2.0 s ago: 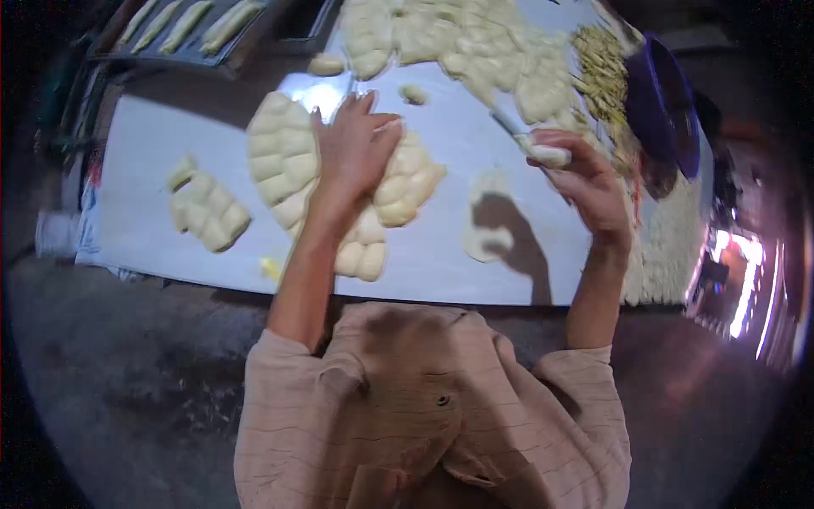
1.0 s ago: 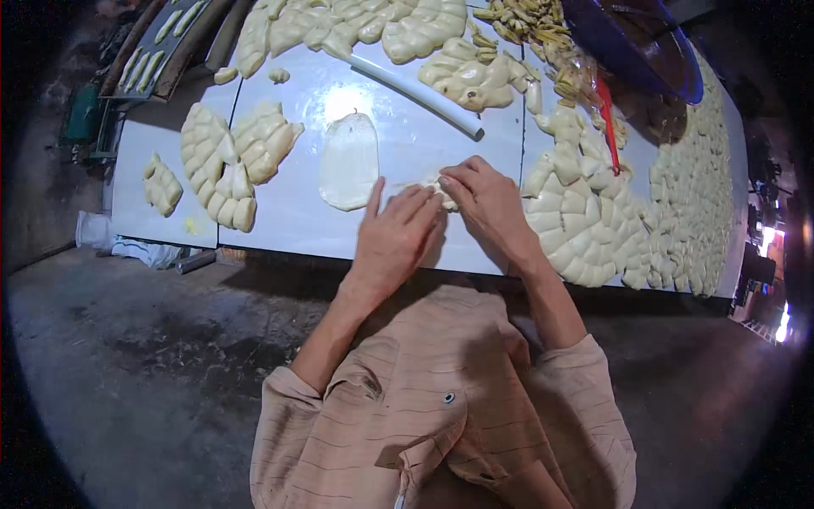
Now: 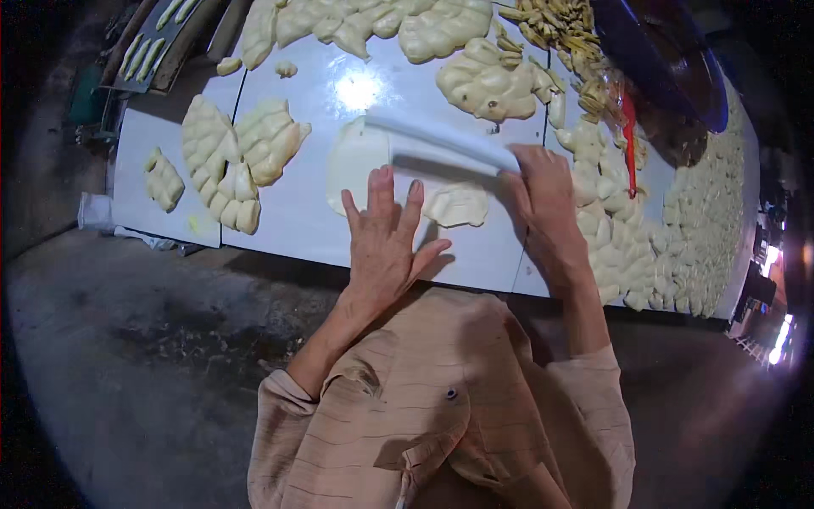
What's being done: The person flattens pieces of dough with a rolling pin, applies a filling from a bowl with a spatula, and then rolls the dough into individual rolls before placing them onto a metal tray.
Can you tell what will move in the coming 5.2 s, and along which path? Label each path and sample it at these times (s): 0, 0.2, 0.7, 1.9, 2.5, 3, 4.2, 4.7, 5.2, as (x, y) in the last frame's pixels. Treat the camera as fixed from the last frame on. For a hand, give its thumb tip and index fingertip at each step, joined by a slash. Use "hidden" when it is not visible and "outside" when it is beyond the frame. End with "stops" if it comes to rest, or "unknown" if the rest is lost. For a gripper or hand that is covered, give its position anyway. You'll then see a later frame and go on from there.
white rolling pin: (448, 140) (454, 207) (454, 146) (457, 219) (452, 128) (527, 100) (541, 121) stops
red spatula: (630, 140) (630, 140) (630, 140) (630, 140) (630, 140) (630, 140) (633, 130) (701, 91) (647, 64)
left hand: (451, 248)/(428, 184) (449, 234)/(428, 181) (446, 101)/(424, 54) (452, 229)/(438, 179) (456, 68)/(425, 32) (470, 174)/(467, 128) (360, 207)/(330, 156) (351, 221)/(324, 175) (343, 219)/(292, 190)
right hand: (504, 172)/(510, 142) (503, 218)/(496, 180) (476, 131)/(494, 81) (474, 224)/(479, 185) (463, 108)/(486, 52) (538, 141)/(553, 111) (635, 156)/(637, 149) (713, 113)/(714, 113) (657, 73)/(655, 64)

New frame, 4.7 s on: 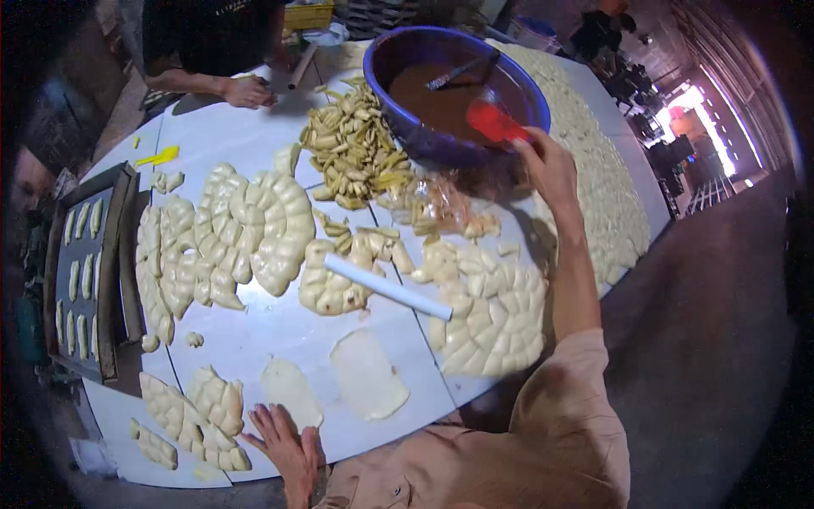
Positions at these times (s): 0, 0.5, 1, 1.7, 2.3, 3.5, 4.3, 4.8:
red spatula: (501, 126) (450, 133) (470, 137) (463, 227) (395, 360) (324, 382) (318, 387) (323, 371)
left hand: (310, 426)/(269, 403) (303, 427)/(254, 425) (297, 427)/(252, 428) (305, 419)/(259, 419) (307, 419)/(263, 417) (346, 400)/(296, 384) (349, 400)/(299, 380) (346, 416)/(302, 395)
right hand: (522, 136)/(524, 131) (461, 135)/(456, 125) (474, 134)/(473, 136) (471, 223)/(460, 213) (413, 354)/(413, 344) (342, 376)/(338, 360) (335, 383)/(330, 363) (343, 366)/(340, 348)

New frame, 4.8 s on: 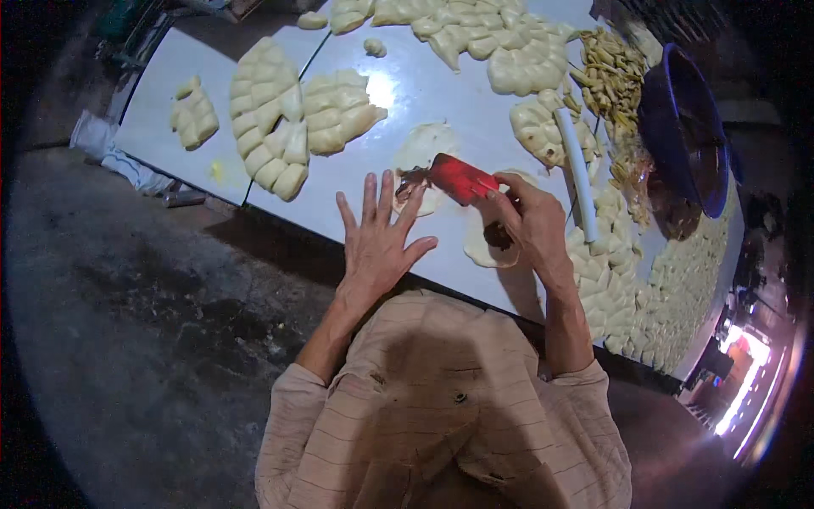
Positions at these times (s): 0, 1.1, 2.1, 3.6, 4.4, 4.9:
red spatula: (468, 182) (655, 206) (639, 223) stops
yellow banana slice: hidden hidden (578, 121) (497, 243) (497, 243) hidden
yellow banana slice: hidden hidden (580, 120) (419, 197) (406, 182) (406, 182)
left hand: (432, 239)/(418, 185) (397, 246)/(397, 218) (394, 250)/(391, 212) (417, 194)/(415, 180) (469, 256)/(473, 245) (482, 230)/(493, 215)
right hand: (493, 194)/(498, 180) (652, 220)/(653, 221) (579, 130)/(578, 129) (504, 250)/(505, 234) (511, 265)/(512, 260) (521, 247)/(523, 230)

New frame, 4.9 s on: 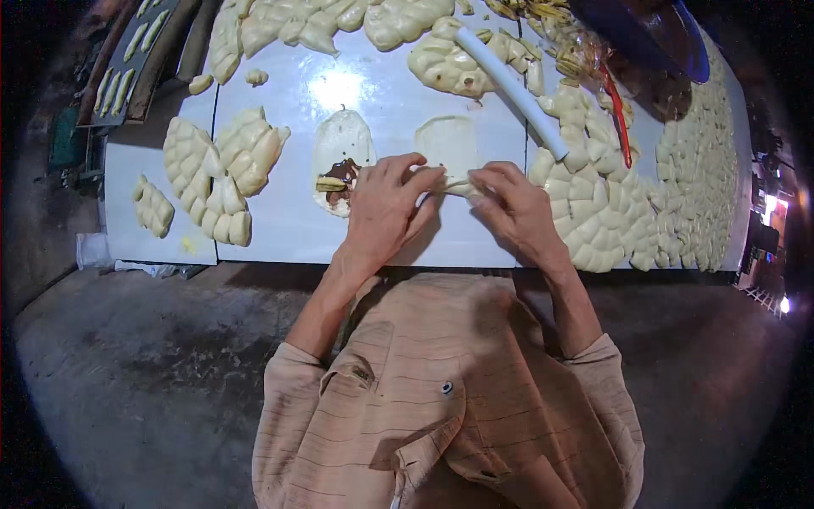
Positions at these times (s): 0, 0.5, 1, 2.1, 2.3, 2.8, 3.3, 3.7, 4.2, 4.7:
pale dough piece: (450, 168) (450, 162) (448, 157) (448, 151) (447, 148) (449, 136) (451, 125) (449, 113) (458, 126) (425, 180)
left hand: (430, 194)/(434, 174) (432, 189)/(436, 174) (426, 186)/(429, 159) (450, 186)/(437, 109) (436, 184)/(435, 114) (422, 165)/(437, 141) (421, 154)/(438, 135) (427, 129)/(431, 107) (419, 140)/(432, 128) (354, 217)/(350, 201)
right hand: (481, 195)/(477, 175) (471, 174)/(470, 161) (467, 182)/(473, 170) (457, 173)/(463, 116) (465, 182)/(463, 128) (466, 171)/(465, 147) (471, 160)/(462, 135) (472, 134)/(465, 105) (481, 145)/(472, 127) (447, 216)/(444, 192)

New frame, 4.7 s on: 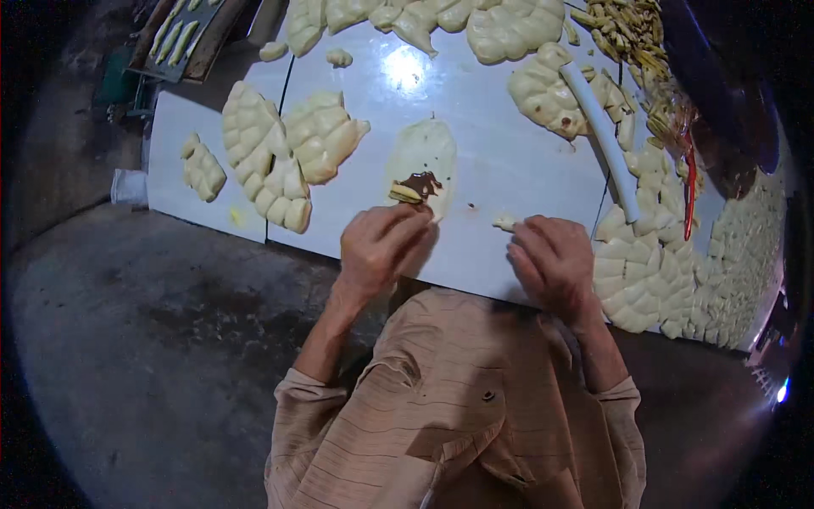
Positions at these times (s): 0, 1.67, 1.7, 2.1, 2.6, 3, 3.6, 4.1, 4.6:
pale dough piece: (511, 225) (532, 228) stops
pale dough piece: (422, 172) (422, 165) (424, 164) (430, 158) (433, 157) (432, 151) (433, 154) (434, 143) (438, 139)
left hand: (421, 230)/(422, 214) (392, 197)/(401, 176) (395, 199)/(403, 178) (396, 172)/(406, 158) (407, 177)/(417, 163) (411, 173)/(417, 154) (415, 179)/(421, 115) (403, 162)/(423, 142) (402, 145)/(418, 126)
right hand: (512, 250)/(517, 227) (448, 203)/(444, 182) (442, 203)/(439, 182) (454, 184)/(460, 174) (457, 178)/(466, 169) (448, 183)/(451, 162) (447, 185)/(458, 136) (447, 176)/(451, 153) (463, 160)/(465, 134)

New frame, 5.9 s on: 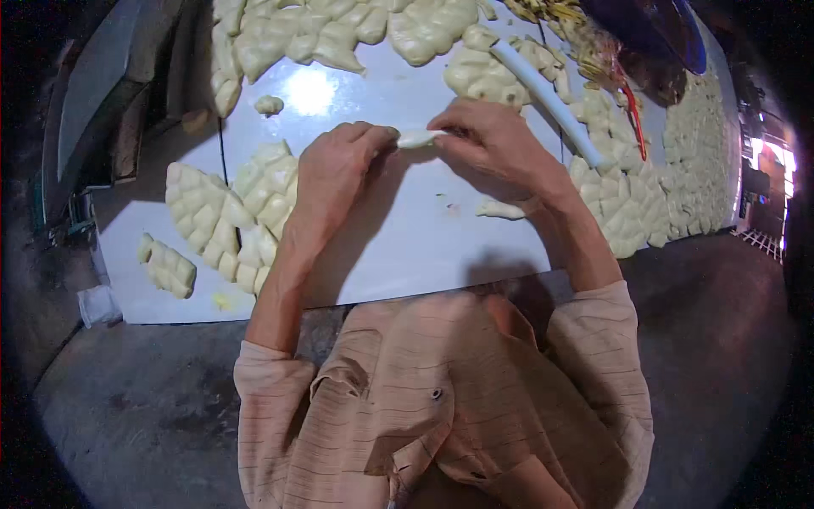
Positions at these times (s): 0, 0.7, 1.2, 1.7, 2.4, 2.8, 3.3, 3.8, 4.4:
pale dough piece: (506, 210) (506, 210) (521, 198) (522, 191) (527, 193) (530, 188) (527, 189) (531, 183) (482, 175)
pale dough piece: (417, 139) (501, 180) (504, 178) (504, 179) (512, 180) (512, 177) (510, 179) (514, 175) (487, 153)
left hand: (387, 152)/(390, 135) (478, 187)/(479, 172) (479, 205)/(476, 194) (467, 198)/(474, 186) (482, 202)/(484, 194) (489, 198)/(485, 174) (480, 199)/(488, 168) (477, 186)/(484, 170) (428, 180)/(428, 167)
right hand: (446, 139)/(441, 128) (528, 186)/(522, 170) (528, 213)/(527, 193) (532, 199)/(532, 180) (529, 208)/(530, 193) (528, 201)/(530, 175) (525, 206)/(524, 171) (534, 201)/(530, 171) (533, 160)/(518, 139)

